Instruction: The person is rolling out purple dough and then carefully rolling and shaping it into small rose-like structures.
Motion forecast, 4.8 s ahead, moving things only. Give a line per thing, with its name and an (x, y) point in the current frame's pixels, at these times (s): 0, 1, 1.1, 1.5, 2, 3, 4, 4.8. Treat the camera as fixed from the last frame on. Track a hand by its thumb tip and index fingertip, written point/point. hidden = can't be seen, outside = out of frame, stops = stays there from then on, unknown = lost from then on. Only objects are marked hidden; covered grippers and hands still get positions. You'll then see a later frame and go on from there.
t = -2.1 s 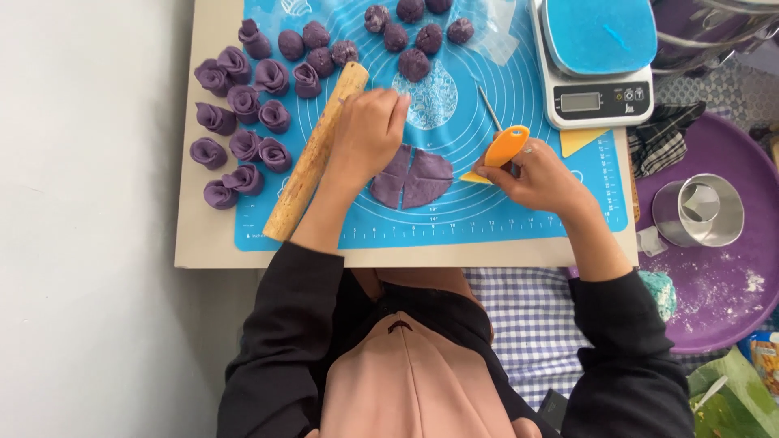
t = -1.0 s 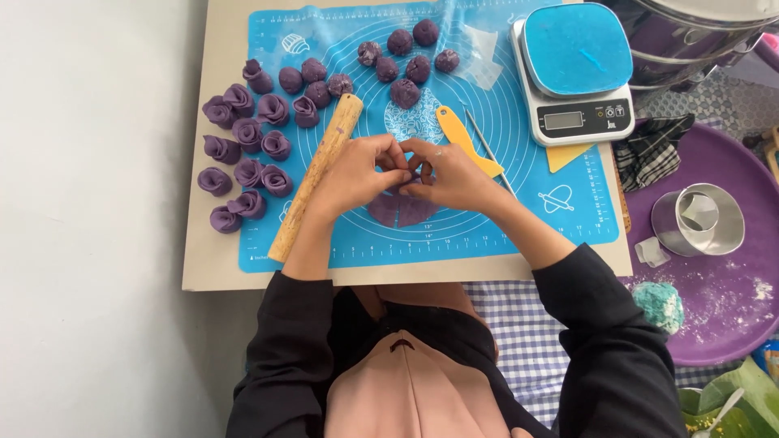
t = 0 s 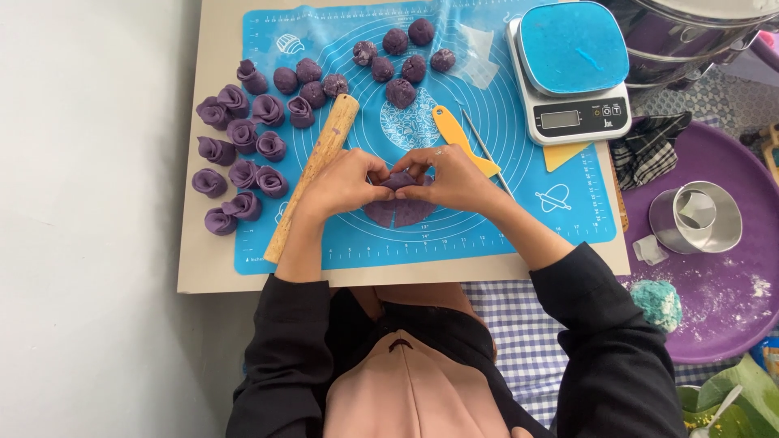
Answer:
purple dough rosebud piece: (397, 181) (397, 190) (397, 190) (405, 185) (400, 188) (395, 198) stops
left hand: (394, 195)/(388, 190) (394, 203)/(385, 196) (401, 214)/(387, 206) (424, 218)/(404, 205) (405, 211)/(399, 212) (383, 194)/(385, 197) (392, 204)/(395, 197) (385, 192)/(390, 194)
right hand: (397, 196)/(392, 173) (401, 190)/(404, 185) (402, 189)/(405, 183) (406, 188)/(407, 183) (402, 189)/(404, 184) (405, 202)/(399, 196) (406, 191)/(399, 177) (398, 207)/(394, 189)

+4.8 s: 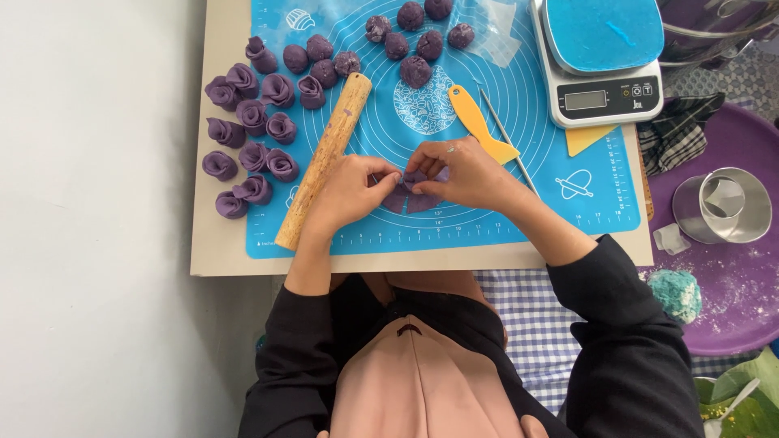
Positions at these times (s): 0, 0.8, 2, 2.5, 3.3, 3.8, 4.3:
thin metal rod: (509, 141) (509, 141) (509, 141) (518, 146) (394, 179) (393, 185) (399, 180)
purple dough petal piece: (394, 201) (394, 201) (392, 185) (386, 181) stops
left hand: (398, 176)/(404, 178) (383, 169)/(389, 173) (379, 170)/(384, 167) (380, 172)/(383, 169) (389, 208)/(383, 192) (390, 206)/(384, 191) (393, 201)/(396, 197)
right hand: (412, 191)/(408, 173) (412, 189)/(407, 173) (485, 124)/(492, 116) (498, 127)/(520, 124) (390, 174)/(397, 166) (408, 181)/(406, 161) (406, 156)/(408, 170)

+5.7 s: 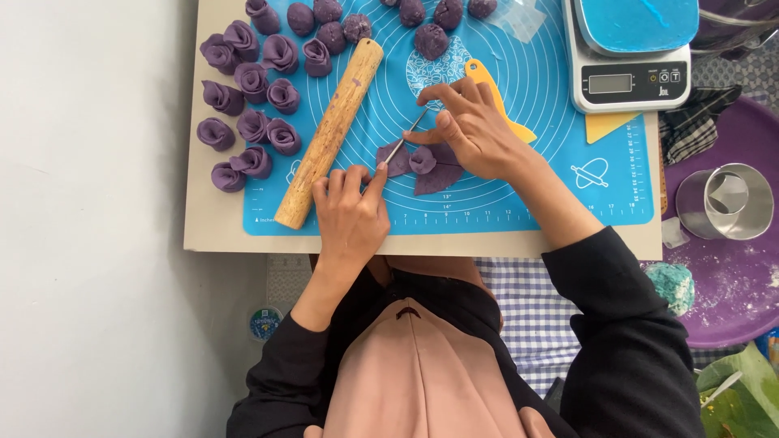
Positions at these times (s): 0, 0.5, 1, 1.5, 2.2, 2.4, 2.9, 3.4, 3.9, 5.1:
thin metal rod: (398, 145) (384, 144) (374, 144) (367, 140) (369, 176) (401, 173) (408, 169) (398, 169) (389, 175) (373, 192)
left hand: (369, 184)/(383, 164) (364, 184)/(365, 159) (364, 177)/(363, 163) (366, 177)/(361, 162) (353, 171)/(367, 171) (382, 160)/(391, 162) (384, 156)/(401, 158) (356, 169)/(399, 148) (347, 183)/(389, 162) (327, 196)/(369, 176)
right hand: (435, 121)/(404, 139) (413, 110)/(388, 127) (399, 113)/(373, 116) (388, 117)/(367, 122) (456, 208)/(449, 171) (441, 235)/(444, 206) (422, 215)/(422, 190) (423, 214)/(408, 184) (408, 217)/(398, 189) (387, 219)/(391, 206)

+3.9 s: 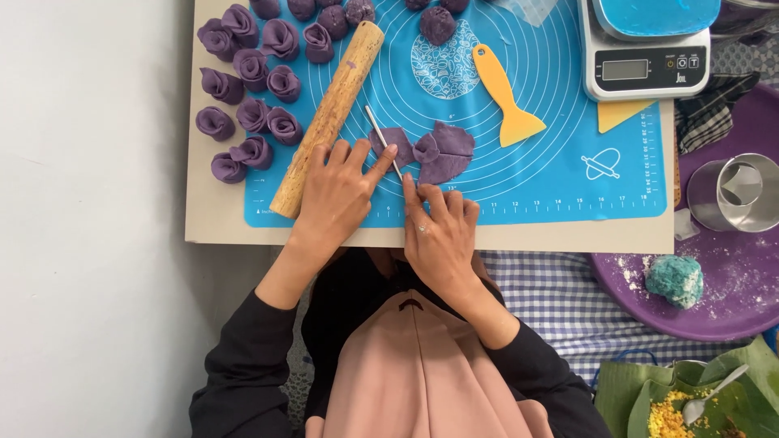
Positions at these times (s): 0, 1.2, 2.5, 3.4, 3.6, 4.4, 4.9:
thin metal rod: (396, 165) (378, 184) (535, 85) stops
purple dough petal piece: (392, 146) (392, 146) (395, 149) (411, 143) (417, 141) (415, 144) (411, 150)
left hand: (352, 173)/(395, 152) (331, 187)/(374, 166) (384, 149)/(378, 138) (411, 135)/(426, 123) (405, 143)/(413, 106) (409, 163)/(397, 109) (399, 171)/(389, 112)
right hand: (414, 209)/(403, 180) (393, 211)/(397, 197) (426, 150)/(427, 142) (426, 154)/(420, 147) (426, 152)/(420, 134) (424, 152)/(419, 99) (423, 151)/(418, 99)

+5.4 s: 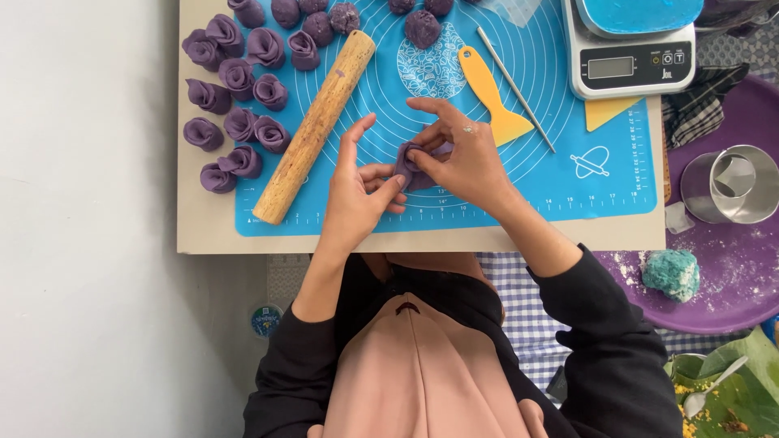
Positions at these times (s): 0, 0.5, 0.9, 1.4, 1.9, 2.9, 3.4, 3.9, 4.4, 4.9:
left hand: (400, 181)/(372, 116) (392, 185)/(379, 119) (400, 180)/(407, 155) (411, 156)/(412, 134) (405, 153)/(413, 142) (413, 157)/(409, 147) (413, 167)/(403, 161) (408, 165)/(403, 160) (401, 144)/(407, 147) (409, 162)/(398, 171)
right hand: (413, 156)/(406, 104) (417, 165)/(421, 108) (400, 194)/(420, 180) (415, 184)/(410, 178) (436, 171)/(433, 167) (411, 171)/(415, 143) (417, 168)/(414, 137) (419, 169)/(415, 113) stops

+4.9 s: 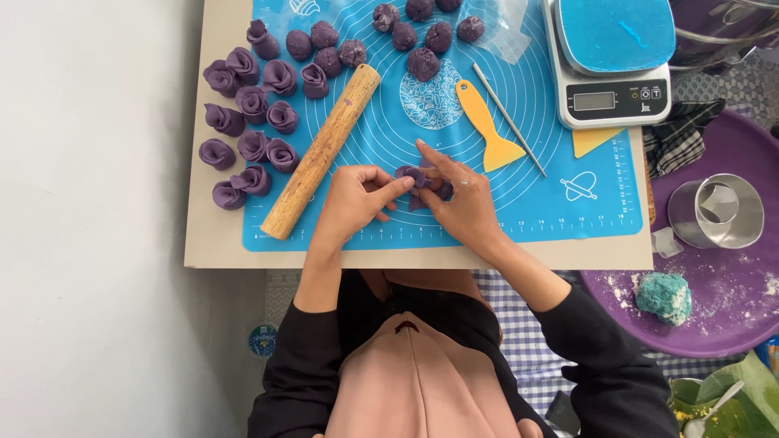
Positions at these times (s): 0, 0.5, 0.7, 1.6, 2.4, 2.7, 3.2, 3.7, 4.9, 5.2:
thin metal rod: (509, 119) (509, 119) (509, 119) (509, 119) (523, 120) (528, 115) (448, 150) (437, 166) (433, 151) (435, 147)
left hand: (411, 183)/(400, 191) (412, 181)/(403, 185) (408, 188)/(402, 185) (383, 149)/(399, 168) (385, 154)/(400, 169) (388, 157)/(402, 169) (370, 148)/(377, 141) (383, 163)/(410, 155) (363, 182)/(411, 149) (363, 178)/(410, 146)
right hand: (420, 191)/(416, 141) (420, 191)/(417, 142) (421, 191)/(416, 141) (480, 160)/(477, 128) (531, 132)/(532, 129) (540, 127)/(540, 126) (472, 167)/(466, 162) (454, 180)/(449, 174) (471, 195)/(441, 173) (473, 191)/(441, 169)

